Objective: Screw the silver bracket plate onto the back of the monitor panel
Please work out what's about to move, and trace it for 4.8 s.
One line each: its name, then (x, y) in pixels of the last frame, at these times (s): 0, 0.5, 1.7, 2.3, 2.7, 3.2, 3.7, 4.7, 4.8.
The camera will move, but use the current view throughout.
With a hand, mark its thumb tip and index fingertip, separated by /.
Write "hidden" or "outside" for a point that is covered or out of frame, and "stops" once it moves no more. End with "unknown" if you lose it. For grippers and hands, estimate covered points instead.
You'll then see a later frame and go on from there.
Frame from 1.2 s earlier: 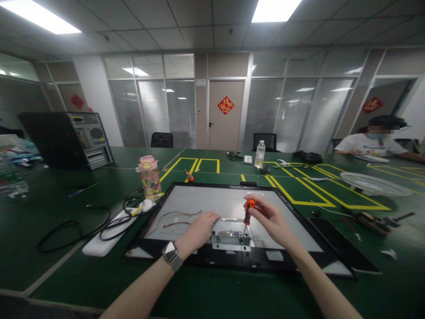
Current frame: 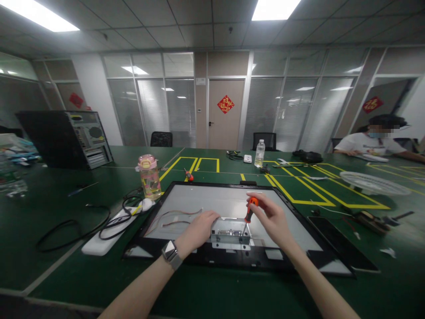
orange and black screwdriver: (249, 215) (246, 210) (252, 206) (244, 212) (243, 212) (239, 214) (237, 215) (228, 215) (227, 215)
left hand: (207, 224)/(221, 219) (207, 224)/(221, 219) (218, 239)/(219, 244) (218, 238)/(218, 246) (218, 239)/(217, 246) (217, 222)/(219, 228) (216, 219)/(220, 215) (216, 222)/(220, 219) (216, 222)/(220, 219)
right hand: (252, 204)/(248, 197) (249, 204)/(252, 190) (258, 198)/(262, 189) (248, 206)/(252, 194) (246, 207)/(249, 195) (243, 209)/(245, 196) (240, 212)/(242, 198) (234, 211)/(230, 200) (234, 209)/(229, 200)

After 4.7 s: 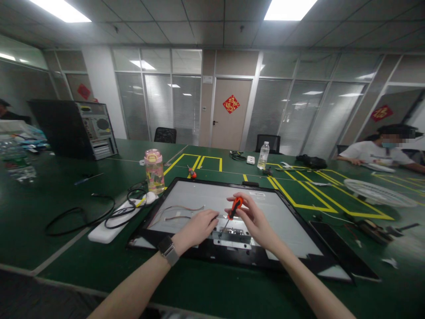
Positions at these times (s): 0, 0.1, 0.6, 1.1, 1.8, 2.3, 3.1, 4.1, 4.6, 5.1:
orange and black screwdriver: (232, 213) (231, 213) (229, 213) (229, 213) (243, 208) stops
left hand: (218, 220)/(222, 216) (218, 219)/(222, 217) (218, 220)/(223, 216) (218, 220)/(223, 219) (218, 234)/(221, 237) (220, 233)/(221, 239) (222, 230)/(223, 236) (216, 233)/(219, 241) (222, 235)/(219, 239) (217, 236)/(218, 243)
right hand: (238, 210)/(235, 198) (238, 208)/(233, 199) (236, 203)/(229, 194) (231, 203)/(226, 195) (251, 195)/(248, 189) stops

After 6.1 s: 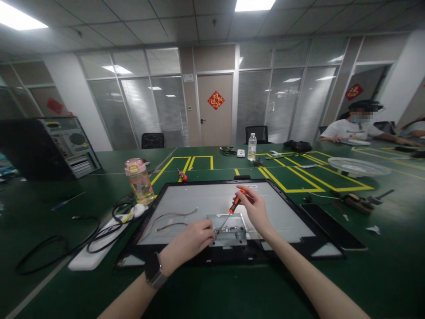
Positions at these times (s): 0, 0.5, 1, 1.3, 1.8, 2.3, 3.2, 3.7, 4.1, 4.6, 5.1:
orange and black screwdriver: (234, 206) (233, 208) (236, 207) (233, 206) (231, 208) (230, 209) (221, 217) (216, 216) (222, 212) stops
left hand: (212, 238)/(211, 244) (214, 237)/(213, 244) (212, 237)/(211, 245) (211, 233)/(211, 240) (202, 226)/(213, 216) (202, 226)/(213, 216) (203, 226)/(214, 216) (202, 225)/(214, 216) (208, 234)/(211, 213) (210, 236)/(212, 214) (210, 240)/(211, 213)
right hand: (238, 192)/(237, 187) (238, 192)/(236, 188) (242, 190)/(241, 189) (237, 195)/(238, 190) (233, 197)/(237, 189) (232, 199)/(235, 190) (224, 213)/(221, 199) (221, 212)/(212, 198) (227, 204)/(221, 194) (226, 203)/(218, 189) (230, 202)/(224, 190)

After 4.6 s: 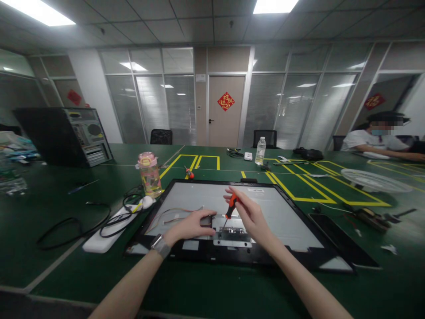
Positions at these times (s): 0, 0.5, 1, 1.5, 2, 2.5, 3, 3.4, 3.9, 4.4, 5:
right hand: (236, 204)/(229, 189) (239, 202)/(234, 190) (238, 202)/(236, 193) (241, 201)/(236, 199) (243, 203)/(236, 199) (243, 201)/(235, 195) (242, 201)/(235, 191) (241, 203)/(235, 195) (239, 204)/(235, 194) (239, 204)/(235, 194) (242, 201)/(235, 190)

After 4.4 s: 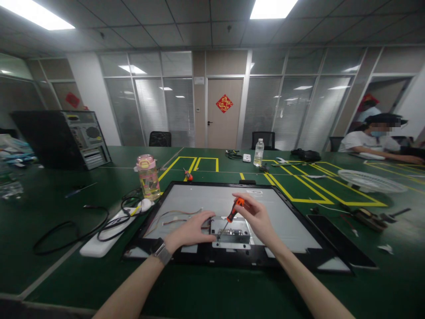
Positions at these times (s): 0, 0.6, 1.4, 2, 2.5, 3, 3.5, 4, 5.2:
left hand: (215, 240)/(216, 215) (214, 240)/(216, 214) (214, 241)/(216, 214) (214, 242)/(214, 215) (215, 228)/(217, 216) stops

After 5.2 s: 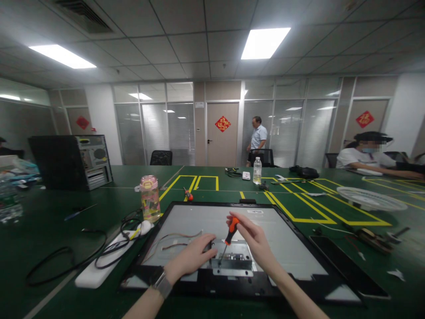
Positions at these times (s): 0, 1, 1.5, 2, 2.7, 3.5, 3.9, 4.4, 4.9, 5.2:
right hand: (237, 225)/(230, 215) (237, 226)/(231, 220) (237, 225)/(230, 220) (239, 224)/(230, 223) (240, 223)/(234, 224) (242, 222)/(234, 221) (239, 225)/(231, 220) (240, 225)/(232, 222) (237, 226)/(236, 221) (238, 226)/(233, 218)

